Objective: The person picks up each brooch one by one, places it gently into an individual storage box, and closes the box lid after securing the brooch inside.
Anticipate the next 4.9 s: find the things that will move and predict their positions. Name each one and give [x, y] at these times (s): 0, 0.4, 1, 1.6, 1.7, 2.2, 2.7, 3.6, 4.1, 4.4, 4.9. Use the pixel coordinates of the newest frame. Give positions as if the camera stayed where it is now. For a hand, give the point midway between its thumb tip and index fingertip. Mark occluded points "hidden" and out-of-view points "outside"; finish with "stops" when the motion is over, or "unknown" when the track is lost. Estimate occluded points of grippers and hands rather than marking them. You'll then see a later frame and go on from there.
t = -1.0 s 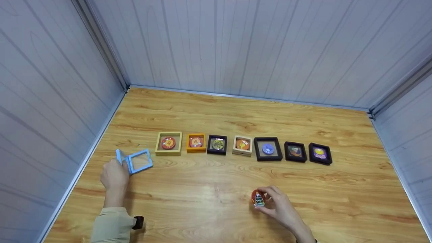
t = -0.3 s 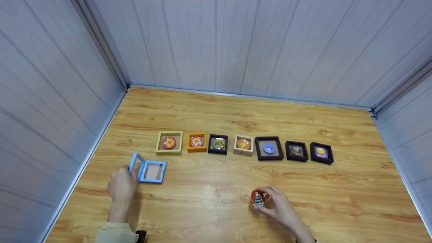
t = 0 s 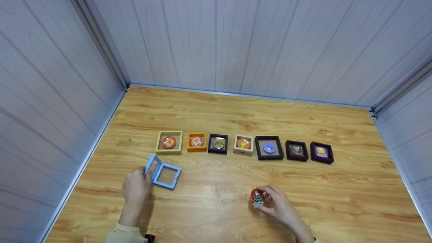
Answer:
light blue hinged display box: [165, 175] [190, 179] [218, 182] [232, 186] [232, 186] [234, 187] stops
round red Christmas tree brooch: [257, 197] [255, 195] [251, 192] [246, 189] [245, 188] [239, 187] stops
left hand: [147, 170] [173, 170] [204, 170] [222, 172] [223, 173] [222, 173] [222, 172] [222, 173] [222, 173] [222, 173] [225, 175]
right hand: [253, 196] [251, 195] [248, 191] [242, 188] [241, 187] [235, 185] [233, 186] [234, 186] [242, 186] stops

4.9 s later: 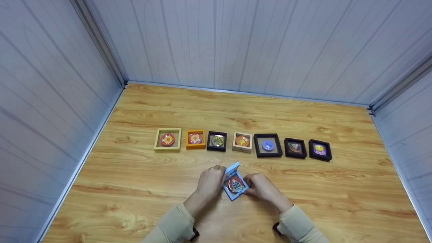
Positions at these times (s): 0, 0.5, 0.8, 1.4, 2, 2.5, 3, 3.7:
light blue hinged display box: [235, 184] [236, 184] [236, 182] [235, 183] [234, 183] [224, 180] [201, 177] [157, 172]
round red Christmas tree brooch: [236, 185] [236, 185] [236, 185] [236, 183] [235, 183] [225, 180] [202, 177] [157, 172]
left hand: [224, 172] [229, 181] [232, 189] [232, 194] [229, 190] [218, 187] [192, 182] [145, 176]
right hand: [241, 186] [241, 186] [241, 187] [240, 186] [241, 185] [246, 185] [253, 186] [266, 188]

